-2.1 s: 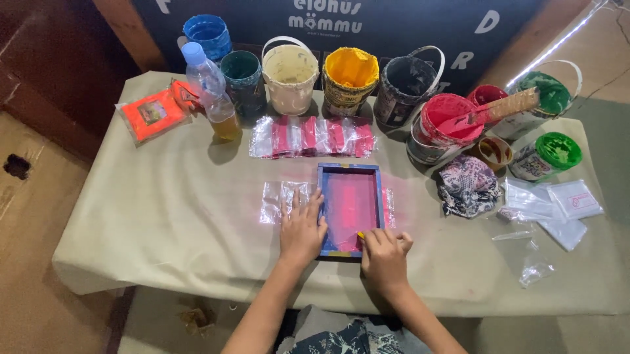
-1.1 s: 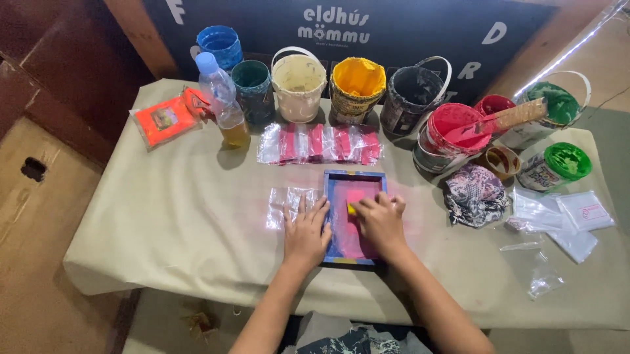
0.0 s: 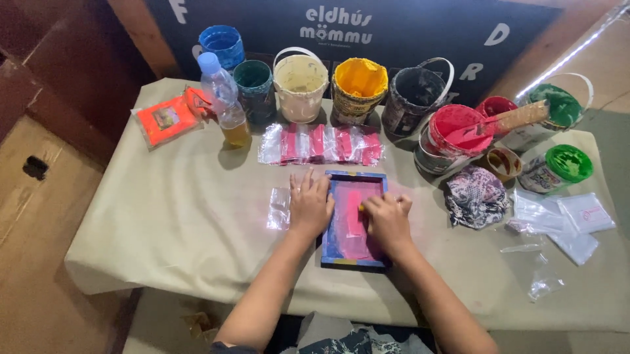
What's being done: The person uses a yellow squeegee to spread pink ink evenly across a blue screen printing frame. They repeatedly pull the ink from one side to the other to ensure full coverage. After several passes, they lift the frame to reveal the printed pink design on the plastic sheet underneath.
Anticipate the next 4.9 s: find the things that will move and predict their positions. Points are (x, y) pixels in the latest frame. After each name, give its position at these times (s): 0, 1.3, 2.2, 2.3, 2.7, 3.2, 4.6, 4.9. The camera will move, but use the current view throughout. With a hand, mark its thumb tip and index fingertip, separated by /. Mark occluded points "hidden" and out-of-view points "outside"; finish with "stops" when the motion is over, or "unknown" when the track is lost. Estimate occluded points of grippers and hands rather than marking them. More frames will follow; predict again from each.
yellow squeegee: (361, 207) (356, 234) (350, 201) (348, 217) (353, 249) (361, 185) (366, 232) (363, 257)
right hand: (369, 211)/(362, 206) (363, 239)/(355, 230) (357, 206)/(349, 200) (354, 222)/(346, 214) (358, 253)/(350, 247) (367, 189)/(360, 185) (372, 238)/(363, 229) (371, 264)/(365, 253)

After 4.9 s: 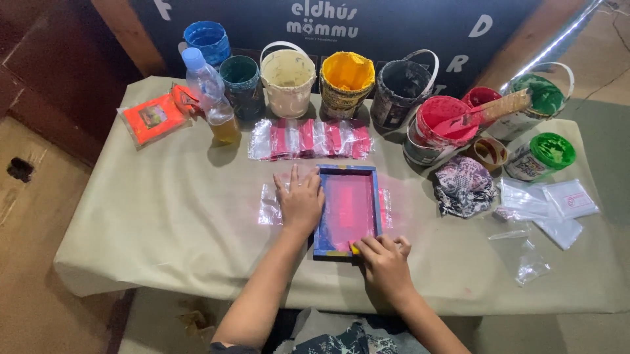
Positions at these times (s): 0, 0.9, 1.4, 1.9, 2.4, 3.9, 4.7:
blue screen printing frame: (346, 212) (346, 212) (347, 211) (348, 211) (348, 210) (305, 203) (330, 209)
clear plastic sheet with pink print: (325, 206) (325, 206) (325, 206) (325, 206) (325, 206) (344, 207) (343, 202)
left hand: (324, 190)/(320, 177) (322, 211)/(308, 216) (319, 210)/(311, 215) (319, 209)/(311, 216) (319, 209)/(312, 218) (275, 204)/(269, 211) (302, 209)/(293, 214)
right hand: (363, 256)/(356, 245) (390, 212)/(387, 206) (391, 213)/(388, 208) (390, 214)/(389, 208) (391, 216)/(389, 209) (405, 214)/(405, 206) (376, 233)/(367, 222)

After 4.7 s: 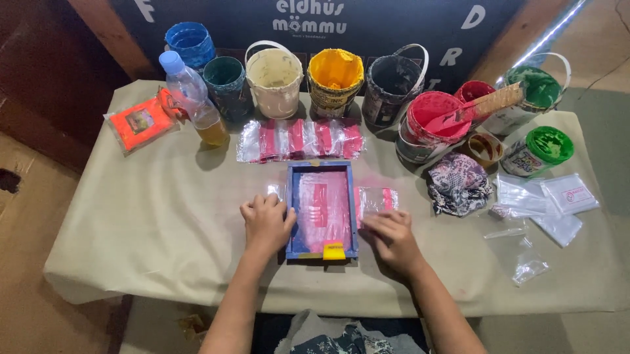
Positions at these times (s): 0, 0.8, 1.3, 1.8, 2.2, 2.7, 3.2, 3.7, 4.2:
yellow squeegee: (334, 252) (334, 252) (334, 252) (334, 252) (334, 252) (303, 247) (311, 181) (308, 242) (322, 174)
left hand: (293, 211)/(284, 215) (293, 209)/(286, 215) (294, 209)/(287, 215) (288, 207)/(282, 213) (279, 207)/(275, 199) (299, 217)/(294, 191) stops
right hand: (368, 234)/(359, 223) (370, 240)/(356, 226) (369, 240)/(355, 226) (370, 236)/(358, 224) (375, 229)/(367, 218) (329, 260)/(329, 248) (335, 185)/(329, 179) (338, 248)/(326, 241) (342, 175)/(339, 177)

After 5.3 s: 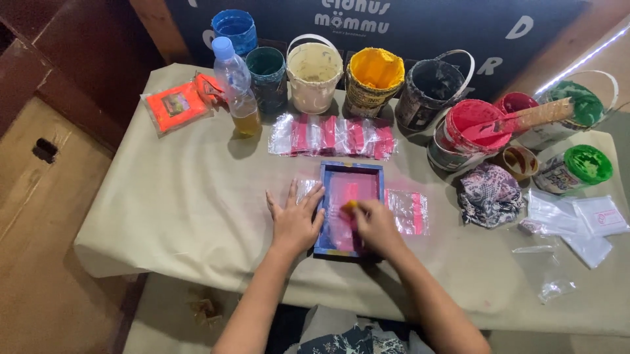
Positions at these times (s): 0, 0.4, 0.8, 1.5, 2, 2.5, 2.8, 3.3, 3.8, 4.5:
yellow squeegee: (350, 206) (345, 203) (359, 215) (354, 220) (360, 195) (339, 204) (340, 242) (351, 173) (348, 241) (360, 182)
left hand: (322, 211)/(324, 191) (322, 210)/(325, 190) (325, 198)/(325, 189) (323, 193)/(322, 191) (322, 195)/(324, 178) stops
right hand: (351, 211)/(348, 211) (348, 210)/(344, 202) (365, 222)/(358, 215) (363, 226)/(350, 218) (367, 204)/(359, 198) (348, 211)/(335, 201) (350, 249)/(337, 238) (357, 176)/(350, 174) (358, 247)/(344, 240) (368, 188)/(361, 182)

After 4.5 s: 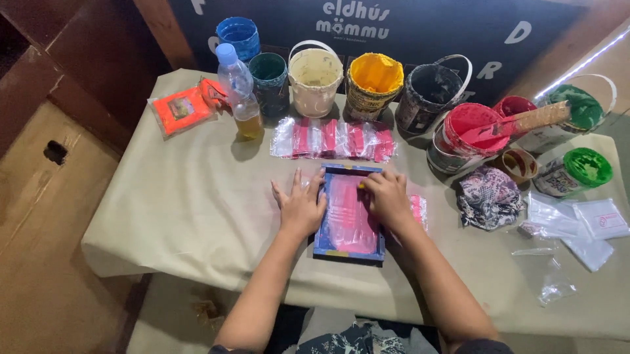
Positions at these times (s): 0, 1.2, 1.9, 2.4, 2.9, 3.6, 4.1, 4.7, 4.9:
yellow squeegee: (361, 185) (349, 192) (367, 194) (356, 203) (358, 233) (350, 225) (354, 195) (343, 231) (345, 247)
left hand: (323, 196)/(324, 181) (323, 196)/(324, 174) (325, 182)/(328, 171) (325, 182)/(329, 171) (325, 182)/(329, 167) (325, 182)/(328, 166) (323, 183)/(329, 167) stops
right hand: (369, 191)/(362, 185) (351, 196)/(347, 190) (371, 200)/(366, 198) (359, 210)/(356, 202) (369, 239)/(358, 233) (358, 232)/(349, 222) (361, 203)/(352, 197) (355, 239)/(340, 226) (350, 253)/(341, 244)

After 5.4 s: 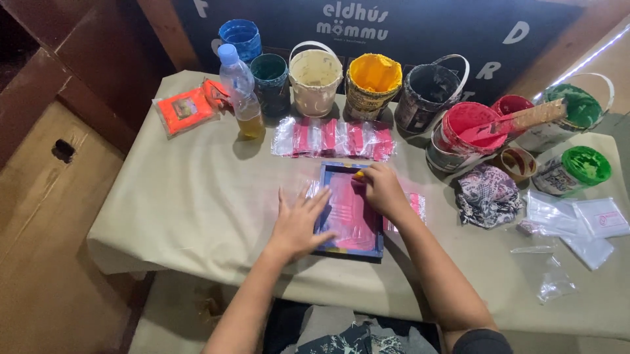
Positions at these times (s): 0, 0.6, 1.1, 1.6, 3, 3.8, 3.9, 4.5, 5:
yellow squeegee: (359, 175) (352, 229) (364, 182) (363, 200) (348, 190) (363, 175) (362, 178) (356, 229) (355, 192)
left hand: (339, 236)/(332, 193) (340, 257)/(326, 203) (327, 202)/(330, 188) (323, 200)/(331, 185) (323, 196)/(324, 180) (324, 179)/(325, 168) stops
right hand: (363, 179)/(356, 180) (362, 236)/(349, 228) (370, 187)/(366, 188) (372, 203)/(365, 199) (351, 195)/(348, 187) (368, 179)/(364, 174) (368, 185)/(361, 177) (367, 236)/(359, 232) (360, 201)/(355, 193)

